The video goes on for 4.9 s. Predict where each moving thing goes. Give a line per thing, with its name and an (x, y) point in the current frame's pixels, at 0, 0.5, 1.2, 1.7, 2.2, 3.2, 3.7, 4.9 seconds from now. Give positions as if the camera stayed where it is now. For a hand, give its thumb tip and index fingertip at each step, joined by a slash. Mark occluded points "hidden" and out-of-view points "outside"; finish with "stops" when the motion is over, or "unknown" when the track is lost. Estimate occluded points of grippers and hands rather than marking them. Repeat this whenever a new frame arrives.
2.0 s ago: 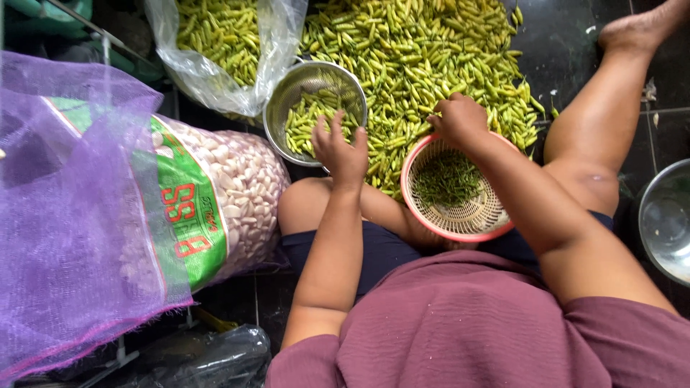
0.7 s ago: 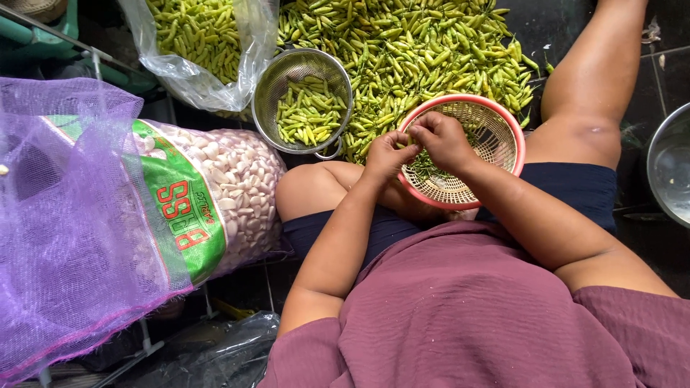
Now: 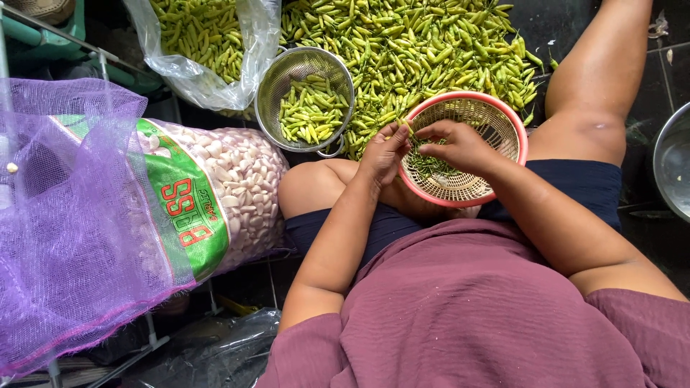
green chili pepper: (408, 127) (359, 119) hidden hidden hidden hidden hidden hidden
handful of green chili peppers: hidden hidden hidden (411, 64) (433, 64) (417, 161) (418, 155) (421, 146)
left hand: (406, 126)/(409, 122) (363, 107)/(365, 110) (337, 120)/(327, 111) (347, 125)/(339, 117) (363, 118)/(359, 107) (409, 131)/(428, 125) (419, 130)/(427, 121) (424, 138)/(420, 107)
right hand: (420, 153)/(416, 138) (438, 128)/(442, 137) (383, 155)/(361, 145) (415, 78)/(404, 65) (425, 51)/(427, 53) (425, 144)/(425, 132) (432, 147)/(440, 143) (435, 128)/(445, 128)

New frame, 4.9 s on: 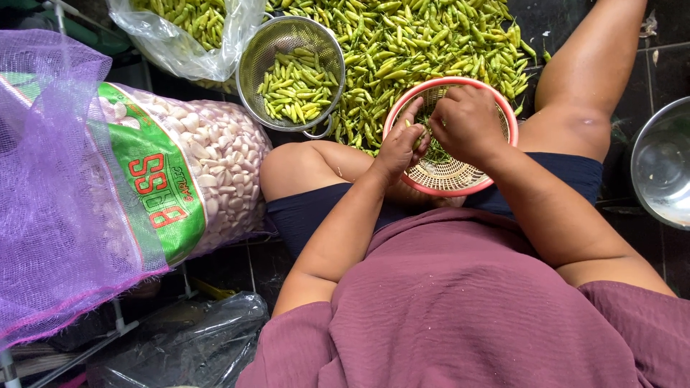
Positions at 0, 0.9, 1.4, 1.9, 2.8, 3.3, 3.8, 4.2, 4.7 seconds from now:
handful of green chili peppers: (415, 138) (411, 137) (415, 135) (387, 114) hidden hidden hidden hidden hidden
small bunch of green chili peppers: hidden hidden hidden hidden hidden (395, 76) (379, 110) (387, 113) (408, 128)
left hand: (419, 130)/(417, 98) (410, 120)/(411, 103) (424, 126)/(430, 124) (376, 99)/(385, 97) (343, 93)/(332, 79) (373, 104)/(356, 80) (372, 105)/(382, 106) (386, 114)/(389, 109) (412, 135)/(412, 121)
right hand: (432, 119)/(442, 120) (433, 126)/(431, 115) (433, 126)/(435, 124) (418, 152)/(414, 151) (408, 76)/(405, 60) (395, 76)/(395, 78) (372, 101)/(373, 94) (395, 94)/(390, 90) (414, 129)/(420, 126)

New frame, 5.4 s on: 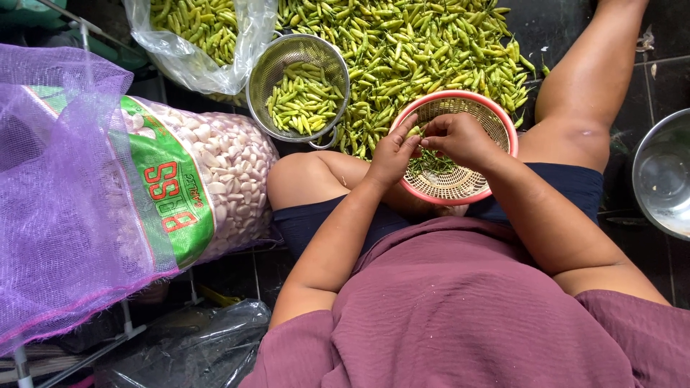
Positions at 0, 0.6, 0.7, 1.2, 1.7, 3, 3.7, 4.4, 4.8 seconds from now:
small bunch of green chili peppers: (414, 133) (409, 139) (409, 137) (415, 152) hidden hidden hidden hidden hidden
green chili pepper: hidden hidden hidden hidden hidden (400, 139) (378, 127) (413, 146) (340, 116)
left hand: (415, 137)/(415, 115) (417, 143)/(411, 124) (417, 141)/(410, 122) (422, 158)/(416, 133) (340, 115)/(319, 96) (405, 140)/(408, 137) (372, 107)/(384, 123) (416, 148)/(412, 144) (348, 107)/(349, 103)
right hand: (424, 143)/(423, 134) (427, 136)/(429, 137) (430, 135)/(436, 135) (425, 148)/(433, 149) (412, 104)/(409, 89) (428, 143)/(423, 142) (429, 125)/(432, 120) (421, 151)/(423, 152) (436, 162)/(439, 159)

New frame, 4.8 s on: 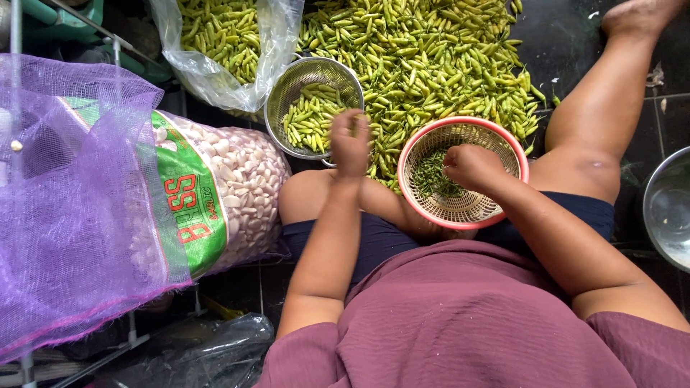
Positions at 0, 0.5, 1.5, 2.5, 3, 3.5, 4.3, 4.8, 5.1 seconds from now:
green chili pepper: hidden hidden (397, 132) (404, 148) hidden hidden hidden hidden hidden
green chili pepper: hidden hidden hidden hidden hidden (416, 105) (404, 140) (425, 160) (421, 165)
left hand: (362, 116)/(362, 112) (373, 131)/(363, 116) (395, 131)/(395, 127) (406, 149)/(404, 150) (370, 130)/(356, 106) (401, 136)/(394, 119) (404, 138)/(400, 134) (426, 171)/(427, 162) (425, 173)/(425, 170)
right hand: (447, 173)/(450, 170) (404, 98)/(407, 84) (403, 144)/(406, 138) (434, 154)/(439, 155) (434, 112)/(428, 103) (415, 111)/(414, 108) (409, 146)/(409, 142) (431, 165)/(429, 157) (428, 159)/(437, 156)

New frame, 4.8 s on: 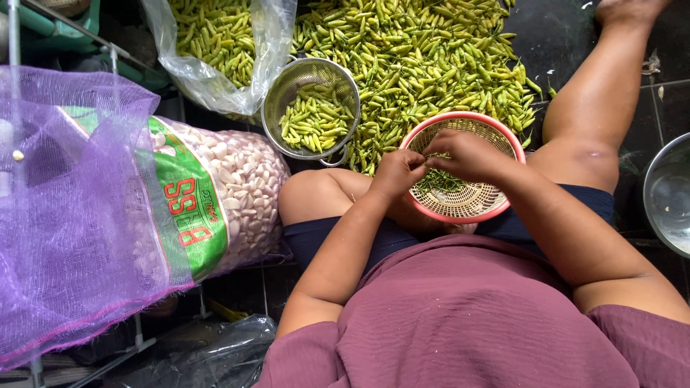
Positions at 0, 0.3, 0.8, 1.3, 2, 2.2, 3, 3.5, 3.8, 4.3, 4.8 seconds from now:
green chili pepper: hidden hidden hidden (424, 100) (413, 136) (415, 145) hidden hidden hidden hidden hidden
left hand: (426, 172)/(427, 162) (425, 173)/(426, 170) (346, 126)/(320, 103) (383, 137)/(375, 125) (415, 148)/(413, 139) (422, 153)/(420, 143) (394, 131)/(381, 120) (357, 121)/(348, 114) (361, 138)/(346, 123) (411, 149)/(409, 146) (375, 129)/(378, 125)
right hand: (431, 165)/(429, 158) (428, 160)/(437, 157) (428, 126)/(426, 119) (421, 105)/(424, 105) (417, 133)/(419, 133) (430, 133)/(430, 135) (389, 114)/(393, 114) (436, 144)/(433, 140) (399, 109)/(392, 106) (419, 143)/(426, 142) (433, 107)/(440, 104)

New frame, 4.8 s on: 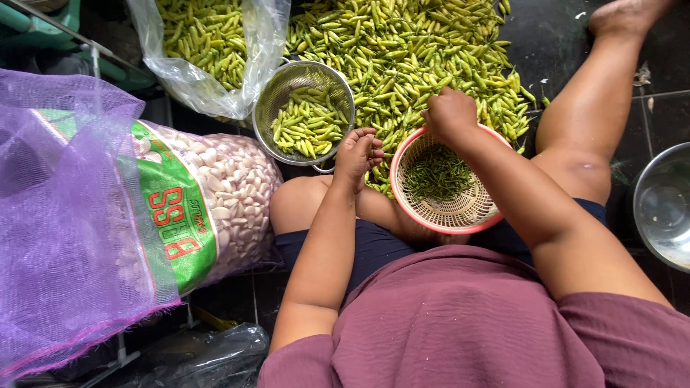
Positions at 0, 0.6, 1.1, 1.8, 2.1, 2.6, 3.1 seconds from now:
green chili pepper: (429, 112) (403, 164) hidden hidden hidden hidden hidden
green chili pepper: hidden hidden hidden (406, 160) (417, 160) (420, 156) (342, 119)
left hand: (370, 136)/(372, 132) (417, 171)/(412, 169) (351, 133)/(331, 117) (405, 154)/(403, 152) (420, 158)/(417, 154) (414, 153)/(414, 150) (346, 123)/(333, 111)
right hand: (428, 114)/(435, 110) (412, 159)/(419, 162) (436, 100)/(438, 91) (412, 165)/(413, 163) (427, 162)/(432, 163) (433, 163)/(434, 162) (435, 159)/(439, 146)

